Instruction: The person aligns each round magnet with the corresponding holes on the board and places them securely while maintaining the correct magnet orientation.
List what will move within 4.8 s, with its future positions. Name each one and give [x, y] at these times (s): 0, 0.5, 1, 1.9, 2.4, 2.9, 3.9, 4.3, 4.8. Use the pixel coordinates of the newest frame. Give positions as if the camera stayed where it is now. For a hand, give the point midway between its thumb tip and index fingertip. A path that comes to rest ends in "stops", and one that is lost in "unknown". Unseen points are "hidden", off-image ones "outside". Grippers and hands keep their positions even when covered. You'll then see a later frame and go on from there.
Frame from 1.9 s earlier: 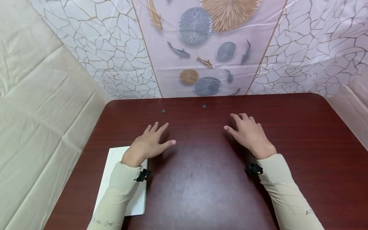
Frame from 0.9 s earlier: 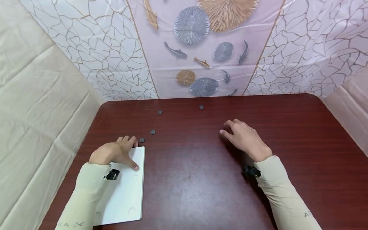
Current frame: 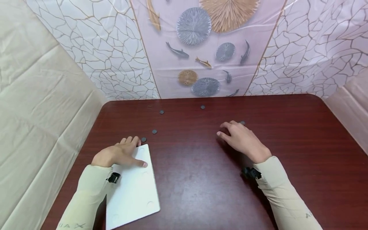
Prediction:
white rectangular board: [131, 185] [147, 186] [164, 185] [183, 177] [192, 166] [197, 157] [199, 147] stops
left hand: [148, 154] [151, 154] [154, 153] [166, 154] [174, 150] [178, 144] [178, 136] [180, 135] [182, 136]
right hand: [222, 130] [211, 147] [205, 162] [209, 159] [217, 148] [222, 140] [223, 134] stops

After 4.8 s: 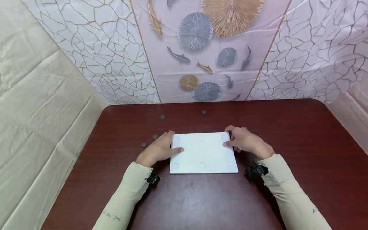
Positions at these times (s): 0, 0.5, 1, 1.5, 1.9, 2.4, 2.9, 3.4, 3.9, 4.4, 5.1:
small dark round magnet: [246, 128] [246, 128] [246, 128] [246, 128] [245, 128] [244, 128] [245, 129] [245, 129] [245, 129] [238, 126] [235, 123]
right hand: [227, 138] [228, 137] [240, 125] [247, 123] [246, 126] [246, 129] [247, 129] [249, 129] [246, 128] [240, 127] [238, 123]

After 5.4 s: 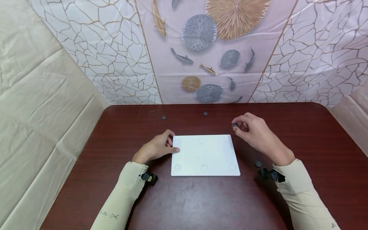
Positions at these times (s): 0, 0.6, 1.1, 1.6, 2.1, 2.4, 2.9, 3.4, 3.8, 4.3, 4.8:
small dark round magnet: [235, 125] [225, 129] [219, 132] [213, 135] [208, 137] [204, 140] [198, 145] [194, 150] [191, 151] [190, 149] [187, 146]
right hand: [237, 126] [228, 130] [221, 134] [215, 136] [211, 138] [207, 140] [202, 146] [199, 150] [196, 152] [194, 150] [191, 146]

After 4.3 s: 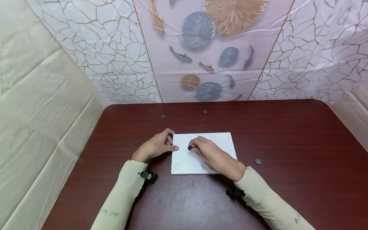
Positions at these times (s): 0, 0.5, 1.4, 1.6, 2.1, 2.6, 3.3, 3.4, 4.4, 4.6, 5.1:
small dark round magnet: [190, 148] [186, 145] [183, 145] [182, 146] [179, 142] [177, 140] stops
right hand: [194, 148] [191, 145] [186, 141] [185, 143] [183, 141] [182, 138] [182, 140] [183, 139] [206, 129] [213, 131] [229, 132]

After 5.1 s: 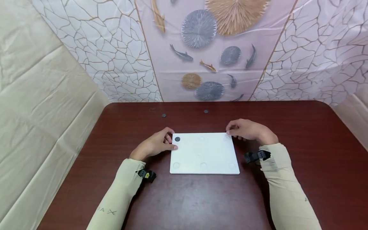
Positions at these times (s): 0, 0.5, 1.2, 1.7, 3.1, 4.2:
left hand: [180, 141] [180, 141] [180, 140] [174, 133] [161, 124] [159, 137]

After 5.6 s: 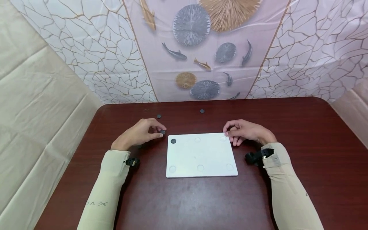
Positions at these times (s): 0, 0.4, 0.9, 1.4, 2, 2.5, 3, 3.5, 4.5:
small dark round magnet: [163, 132] [166, 132] [173, 130] [178, 132] [182, 133] [188, 133] [193, 136] [195, 140] [198, 140]
left hand: [167, 132] [171, 133] [178, 131] [182, 132] [187, 135] [192, 135] [197, 136] [199, 141] [200, 138]

